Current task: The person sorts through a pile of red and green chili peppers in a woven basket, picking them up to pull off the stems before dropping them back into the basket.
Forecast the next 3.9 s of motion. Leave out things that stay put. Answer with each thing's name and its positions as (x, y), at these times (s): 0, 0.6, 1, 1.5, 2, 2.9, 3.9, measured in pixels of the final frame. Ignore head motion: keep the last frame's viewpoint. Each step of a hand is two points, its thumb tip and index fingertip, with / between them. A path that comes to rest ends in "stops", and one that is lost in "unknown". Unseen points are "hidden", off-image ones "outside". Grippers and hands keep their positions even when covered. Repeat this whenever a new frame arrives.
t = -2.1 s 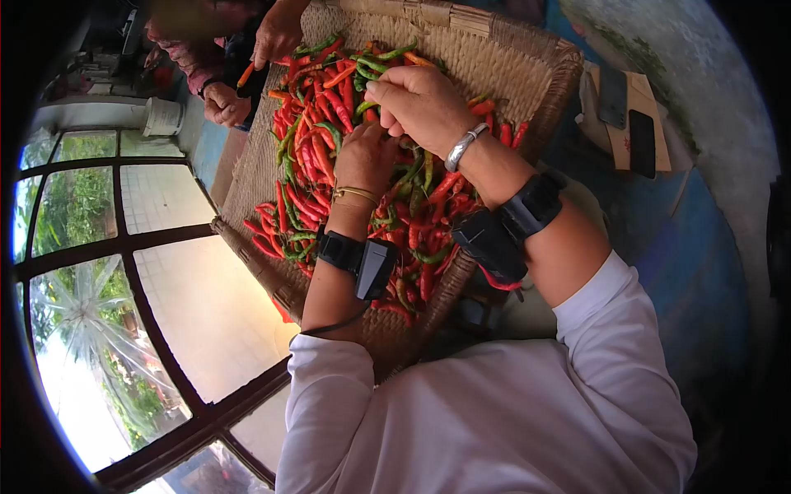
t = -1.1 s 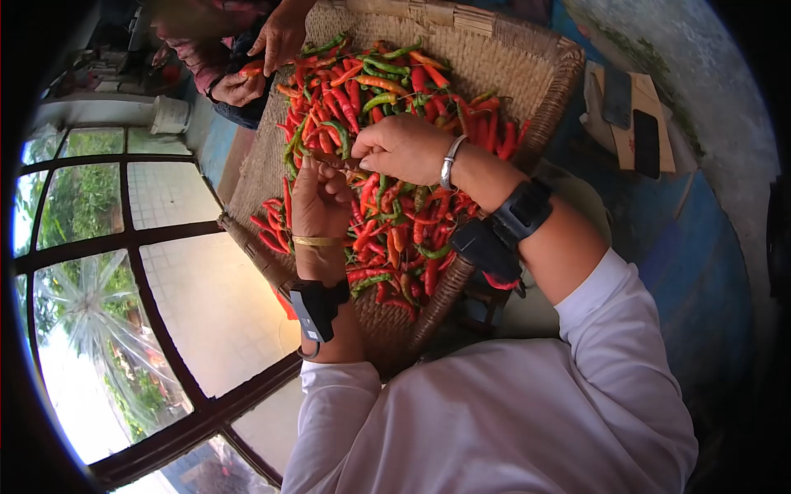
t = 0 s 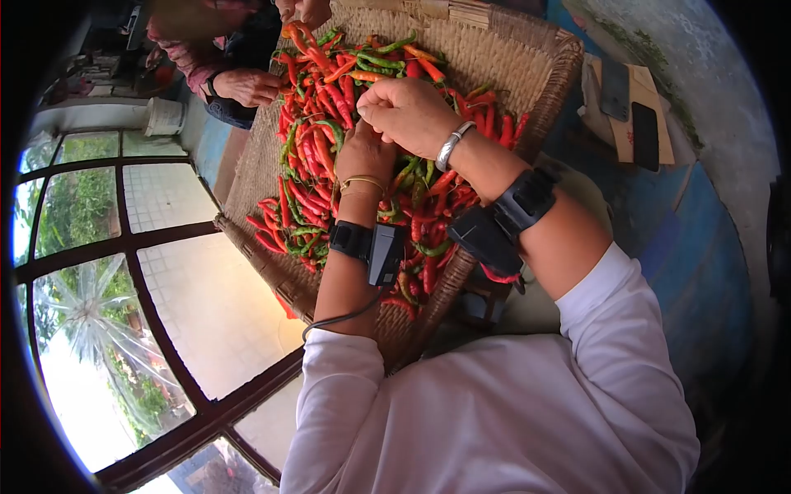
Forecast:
long red chili pepper: hidden (346, 150) (354, 159) (358, 168) (354, 159) (288, 110) hidden
left hand: (389, 131)/(372, 122) (356, 150)/(356, 137) (345, 172)/(345, 153) (364, 176)/(351, 153) (346, 181)/(348, 166) (280, 118)/(298, 114) (365, 171)/(378, 167)
right hand: (363, 110)/(365, 109) (367, 107)/(372, 105) (359, 119)/(369, 111) (350, 132)/(358, 123) (347, 122)/(354, 138) (357, 106)/(360, 119) (347, 112)/(353, 125)

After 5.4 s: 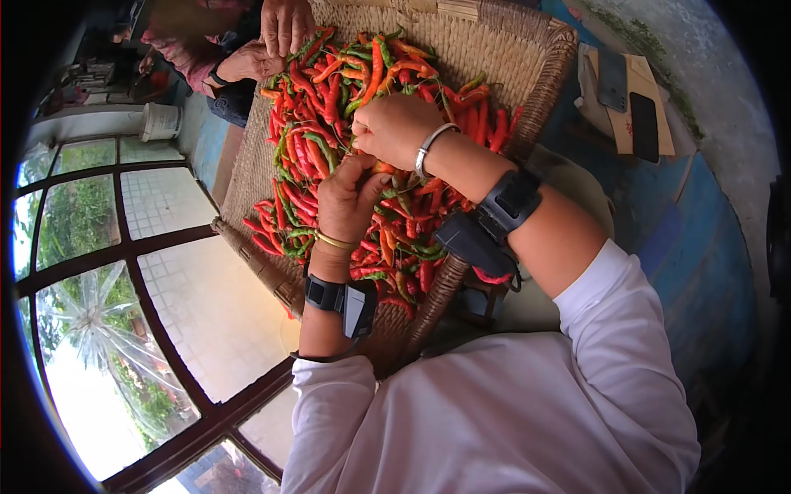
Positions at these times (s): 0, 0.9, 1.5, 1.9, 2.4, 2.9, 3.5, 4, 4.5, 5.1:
yellow-green chili pepper: hidden hidden (377, 146) (325, 134) (363, 142) (322, 121) hidden hidden hidden hidden
large red chili pepper: hidden hidden hidden hidden hidden hidden hidden hidden (403, 162) (301, 143)
left hand: (385, 177)/(372, 165) (439, 168)/(411, 152) (370, 152)/(377, 155) (324, 154)/(334, 154) (362, 162)/(366, 157) (321, 137)/(327, 136) (428, 143)/(412, 131) (428, 161)/(418, 152) (398, 174)/(395, 168) (307, 146)/(311, 145)
right hand: (360, 141)/(370, 136) (354, 71)/(358, 90) (349, 101)/(358, 94) (334, 136)/(344, 129) (338, 112)/(350, 136) (358, 72)/(362, 84) (358, 70)/(356, 83) (357, 85)/(358, 100) (347, 99)/(359, 109) (338, 143)/(349, 142)

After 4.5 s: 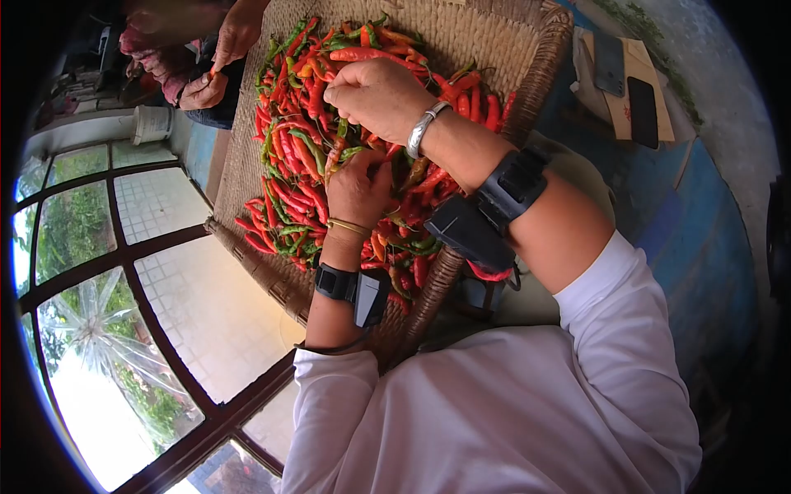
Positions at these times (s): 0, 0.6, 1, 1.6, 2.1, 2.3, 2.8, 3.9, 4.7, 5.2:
large red chili pepper: (391, 154) (283, 142) (297, 145) (339, 155) (281, 109) hidden hidden hidden hidden hidden
left hand: (386, 167)/(383, 161) (289, 143)/(293, 142) (294, 145)/(304, 140) (339, 165)/(343, 168) (282, 126)/(289, 116) (357, 130)/(352, 115) (389, 173)/(382, 171) (336, 268)/(323, 243) (319, 236)/(317, 221) (346, 237)/(347, 225)
right hand: (326, 92)/(340, 102) (319, 140)/(332, 137) (322, 129)/(329, 129) (315, 126)/(332, 123) (343, 59)/(341, 69) (352, 44)/(351, 55) (343, 114)/(344, 99) (318, 235)/(317, 242) (357, 188)/(364, 165) (326, 205)/(340, 209)

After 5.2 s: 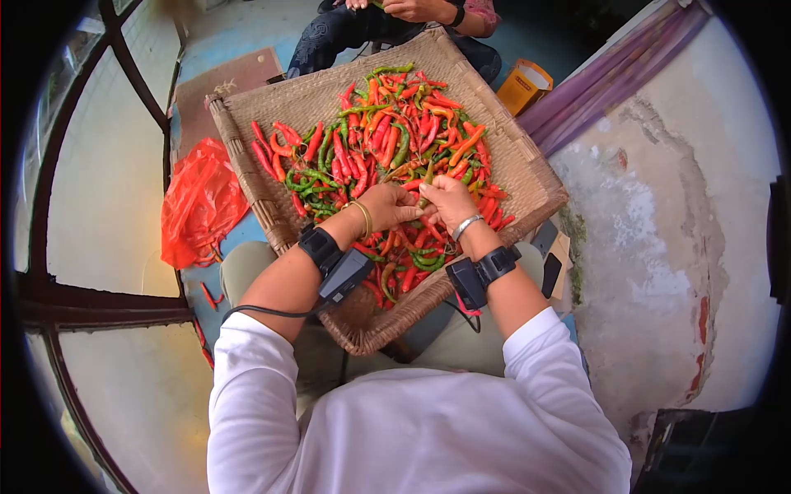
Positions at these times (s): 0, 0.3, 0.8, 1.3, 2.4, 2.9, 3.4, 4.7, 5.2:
curved green chili pepper: hidden hidden hidden hidden (396, 209) (430, 169) (459, 188) hidden hidden
left hand: (415, 213)/(408, 207) (419, 221)/(412, 216) (414, 185)/(405, 196) (411, 194)/(411, 173) (409, 166)/(410, 154) (430, 192)/(422, 185) (426, 210)/(419, 206) (415, 187)/(414, 169) (421, 202)/(423, 186)
right hand: (420, 183)/(424, 194) (426, 177)/(425, 190) (441, 135)/(439, 137) (415, 185)/(419, 178) (400, 190)/(400, 198) (449, 145)/(445, 152) (483, 171)/(485, 166) (423, 169)/(425, 170) (467, 151)/(459, 153)

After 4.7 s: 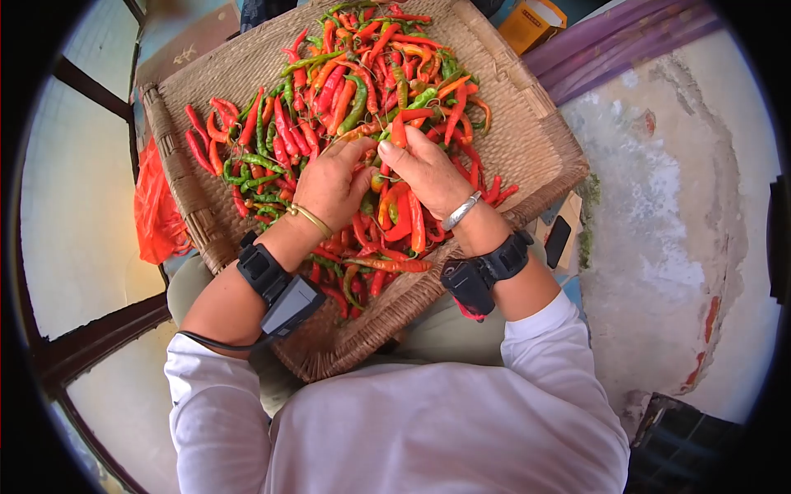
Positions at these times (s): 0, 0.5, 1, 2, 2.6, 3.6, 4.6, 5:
curled orange chili pepper: hidden (444, 159) (444, 159) (441, 189) (397, 204) hidden hidden hidden
light green chili pepper: hidden hidden hidden hidden hidden (409, 145) (439, 31) (404, 23)
long orange chili pepper: (447, 89) (447, 89) (447, 89) (447, 89) (447, 89) (447, 89) (447, 89) (434, 111)
left hand: (372, 173)/(370, 146) (382, 191)/(384, 168) (379, 200)/(385, 181) (361, 209)/(345, 195) (361, 207)/(346, 195) (379, 184)/(383, 154) (371, 165)/(367, 151) (380, 180)/(379, 167)
right hand: (378, 149)/(389, 142) (447, 115)/(439, 114) (467, 155)/(464, 135) (478, 179)/(480, 184) (496, 174)/(492, 169) (420, 156)/(421, 136) (508, 38)/(483, 31) (455, 107)/(461, 84)

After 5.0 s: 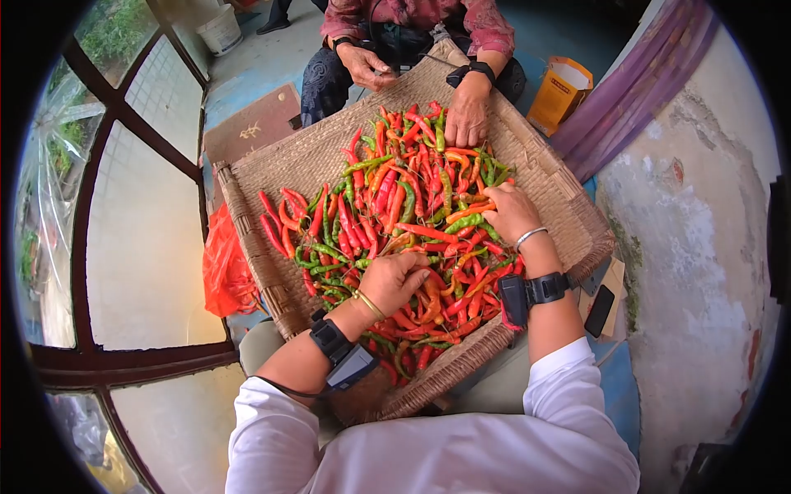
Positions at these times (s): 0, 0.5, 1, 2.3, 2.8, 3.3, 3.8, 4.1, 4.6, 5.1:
long orange chili pepper: (471, 211) (461, 205) (436, 259) (460, 133) (476, 164) stops
slender red chili pepper: hidden hidden hidden (463, 242) (458, 251) (448, 246) (445, 250) (473, 165) hidden hidden
left hand: (425, 274)/(425, 263) (421, 264)/(421, 236) (432, 273)/(435, 255) (411, 256)/(416, 246) (425, 269)/(426, 260) (424, 266)/(421, 242) (436, 281)/(431, 275) (415, 259)/(408, 230) (431, 285)/(431, 275) (430, 279)/(429, 262)
right hand: (489, 205)/(493, 183) (484, 205)/(482, 192) (438, 254)/(428, 228) (494, 156)/(484, 146) (483, 245)/(475, 225) (475, 239)/(472, 233) (439, 250)/(430, 255) (493, 170)/(480, 153) (463, 245)/(462, 229) (461, 246)/(460, 231)

